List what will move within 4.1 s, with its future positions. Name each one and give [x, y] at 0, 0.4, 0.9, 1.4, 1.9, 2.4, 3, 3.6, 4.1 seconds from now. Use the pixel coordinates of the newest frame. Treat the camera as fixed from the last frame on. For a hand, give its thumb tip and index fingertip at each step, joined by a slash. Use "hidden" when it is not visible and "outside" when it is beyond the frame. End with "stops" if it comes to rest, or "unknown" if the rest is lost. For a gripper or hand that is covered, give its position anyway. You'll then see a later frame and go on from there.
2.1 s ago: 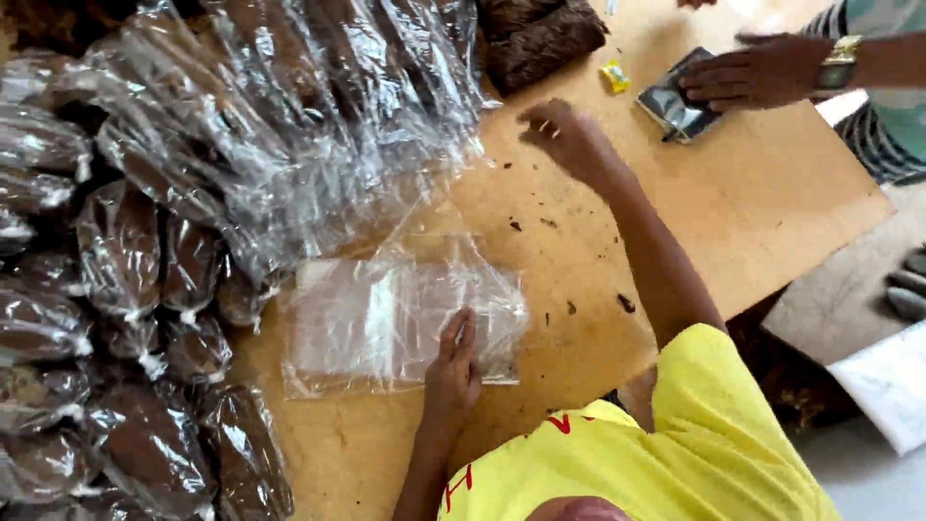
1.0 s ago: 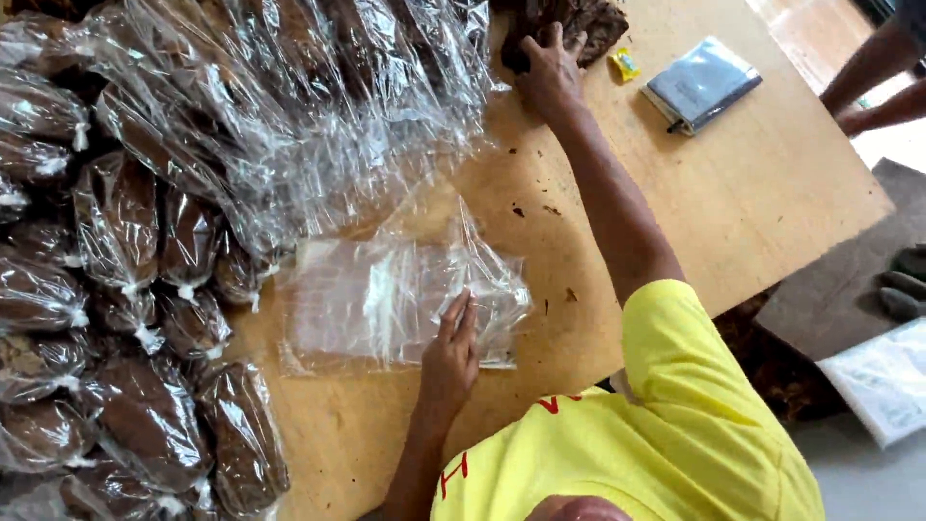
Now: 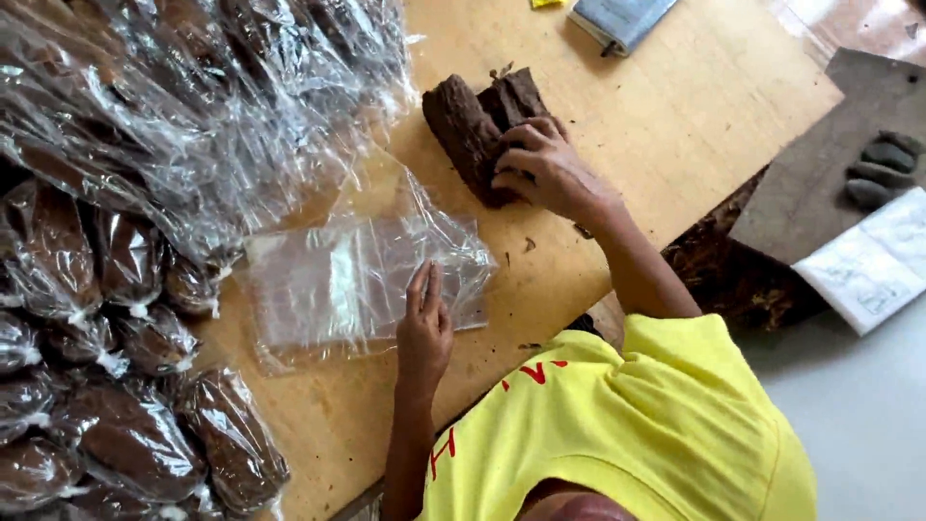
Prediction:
brown tobacco leaf bundle: [466, 137] [451, 141] [437, 137] [424, 154] [439, 190] [387, 303] [395, 314] [388, 325] [372, 296]
brown tobacco leaf bundle: [521, 116] [529, 131] stops
clear plastic bag: [412, 232] [407, 234] [412, 224] [408, 236] [363, 276] [338, 284] [369, 277] [388, 272] [383, 258]
left hand: [440, 310]/[435, 263] [438, 309]/[434, 262] [438, 310]/[434, 263] [438, 307]/[434, 263] [365, 314]/[326, 292] [364, 314]/[325, 288] [391, 302]/[394, 267] [413, 314]/[426, 283] [443, 330]/[454, 300]
right hand: [492, 190]/[497, 172] [461, 172]/[485, 131] [439, 187]/[443, 151] [448, 183]/[445, 151] [485, 204]/[495, 168] [468, 282]/[446, 300] [455, 292]/[429, 286] [447, 303]/[417, 272] [455, 285]/[435, 260]

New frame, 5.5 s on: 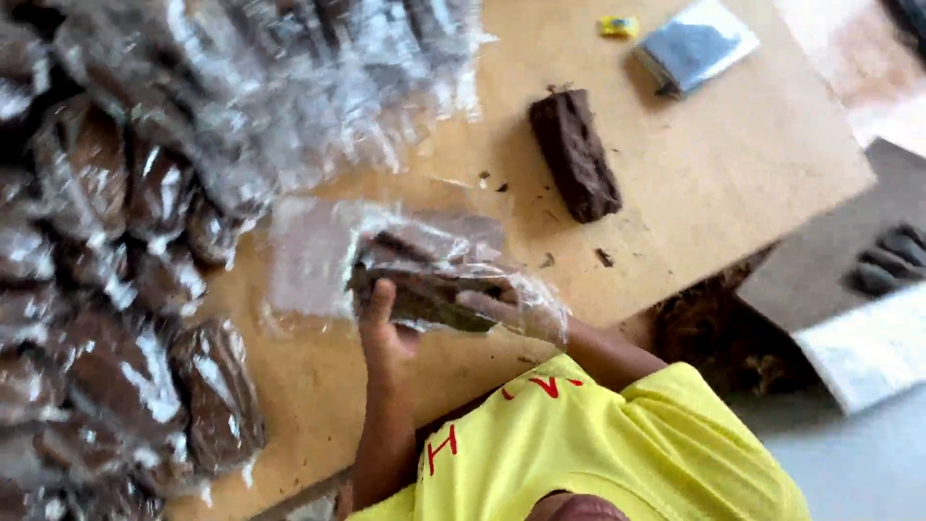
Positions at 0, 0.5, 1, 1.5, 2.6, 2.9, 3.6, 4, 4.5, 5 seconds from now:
brown tobacco leaf bundle: [427, 287] [423, 278] [369, 285] [326, 320] [397, 287] [411, 286] [373, 302] [269, 33] [258, 19] hidden
clear plastic bag: [456, 287] [458, 276] [402, 272] [358, 286] [410, 287] [413, 285] [373, 305] [273, 46] [272, 37] hidden
left hand: [390, 273]/[371, 255] [439, 279]/[415, 259] [362, 274]/[364, 254] [324, 311]/[306, 282] [413, 274]/[405, 265] [451, 279]/[429, 264] [296, 302]/[292, 289] [304, 311]/[299, 277] [353, 293]/[352, 276] [478, 297]/[481, 276]
right hand: [453, 298]/[446, 275] [447, 292]/[451, 269] [493, 273]/[481, 197] [520, 270]/[495, 245] [467, 329]/[498, 246] [447, 327]/[423, 264] [428, 328]/[408, 328] [316, 83]/[277, 52] [273, 61]/[239, 32] [516, 230]/[511, 213]

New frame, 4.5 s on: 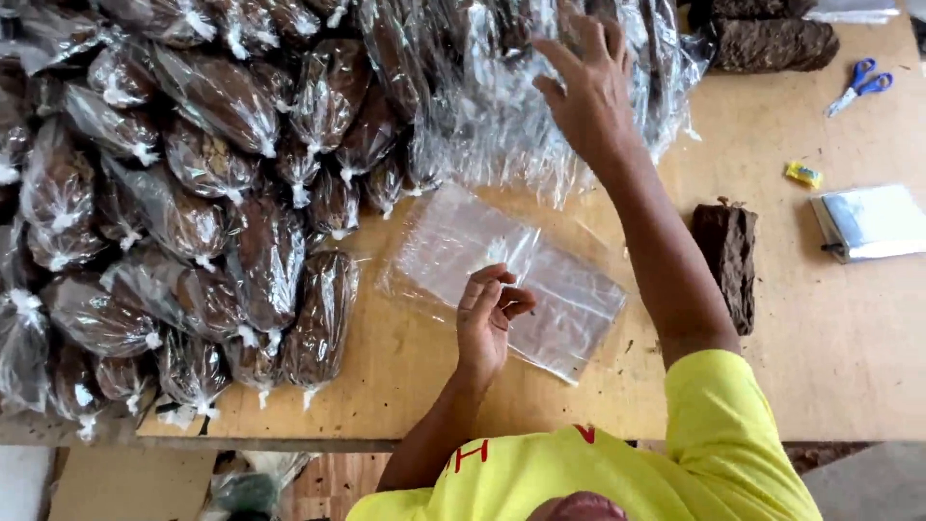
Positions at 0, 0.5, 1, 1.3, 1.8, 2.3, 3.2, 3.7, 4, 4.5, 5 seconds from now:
brown tobacco leaf bundle: [726, 266] [726, 266] [726, 266] [724, 251] [634, 266] [552, 285] [679, 281] [708, 279] stops
clear plastic bag: [506, 282] [506, 282] [506, 282] [506, 282] [506, 282] [506, 282] [506, 282] [512, 275] [515, 276] [516, 278] [530, 274]
left hand: [498, 286]/[503, 271] [599, 344]/[610, 327] [604, 369]/[619, 347] [604, 369]/[619, 348] [597, 342]/[596, 299] [574, 321]/[547, 271] [584, 314]/[577, 280] [544, 293]/[544, 286] [540, 280]/[536, 276] [531, 283]/[536, 258] [511, 269]/[508, 265]
right hand: [542, 77]/[538, 47] [658, 303]/[662, 285] [651, 313]/[651, 306] [700, 287]/[740, 246] [637, 297]/[675, 254] [553, 347]/[580, 291] [671, 291]/[711, 256] [708, 281]/[747, 261] [629, 307]/[627, 298] [566, 318]/[580, 275] [557, 323]/[592, 266]

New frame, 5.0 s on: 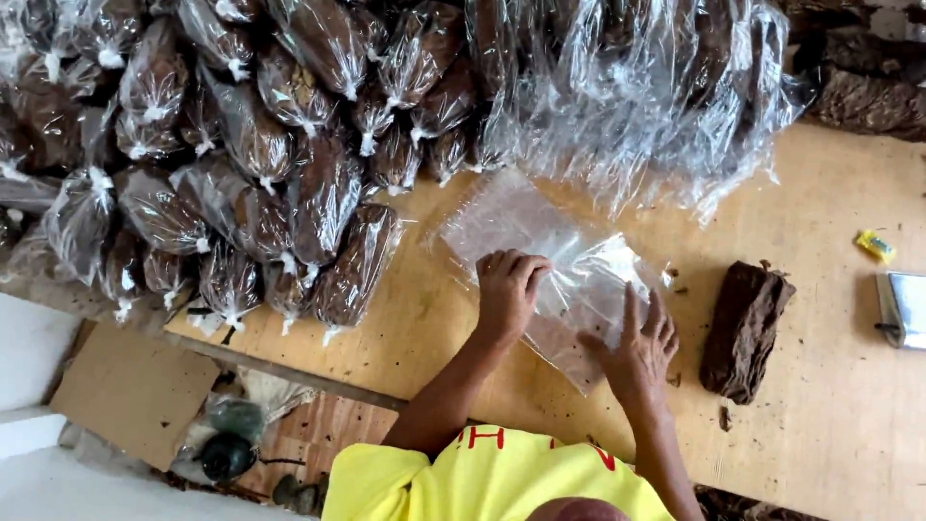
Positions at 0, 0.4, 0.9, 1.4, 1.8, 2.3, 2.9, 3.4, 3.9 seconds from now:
clear plastic bag: [564, 278] [572, 289] [559, 292] [566, 308] [574, 284] [543, 280] stops
left hand: [548, 267]/[547, 263] [537, 292]/[540, 295] [482, 287]/[484, 288] [541, 326]/[545, 336] [544, 298]/[565, 275] [614, 361]/[626, 314] [591, 327]/[604, 294] [595, 337]/[610, 306] [595, 333]/[607, 303]
right hand: [579, 332]/[628, 286] [598, 335]/[637, 287] [577, 336]/[592, 334] [654, 323]/[652, 322] [657, 332]/[665, 310] [626, 330]/[622, 309] [591, 342]/[624, 301] [611, 333]/[610, 332] [624, 336]/[631, 323]

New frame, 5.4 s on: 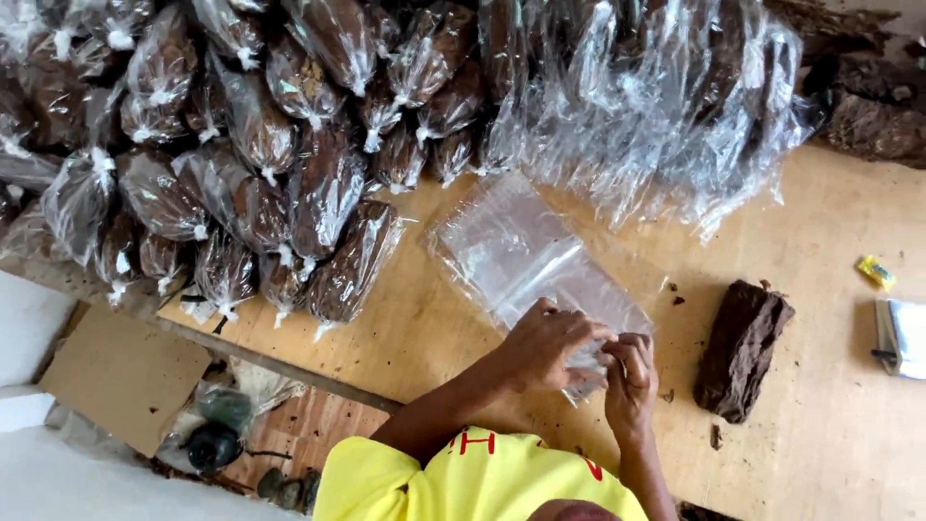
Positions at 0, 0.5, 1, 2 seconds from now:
clear plastic bag: [543, 282] [570, 327] [601, 347] [639, 318]
left hand: [603, 384]/[610, 336] [595, 381]/[578, 360] [532, 353]/[534, 326] [531, 280]/[524, 272]
right hand: [611, 352]/[602, 356] [647, 381]/[636, 383] [716, 385]/[689, 386] [762, 383]/[734, 380]

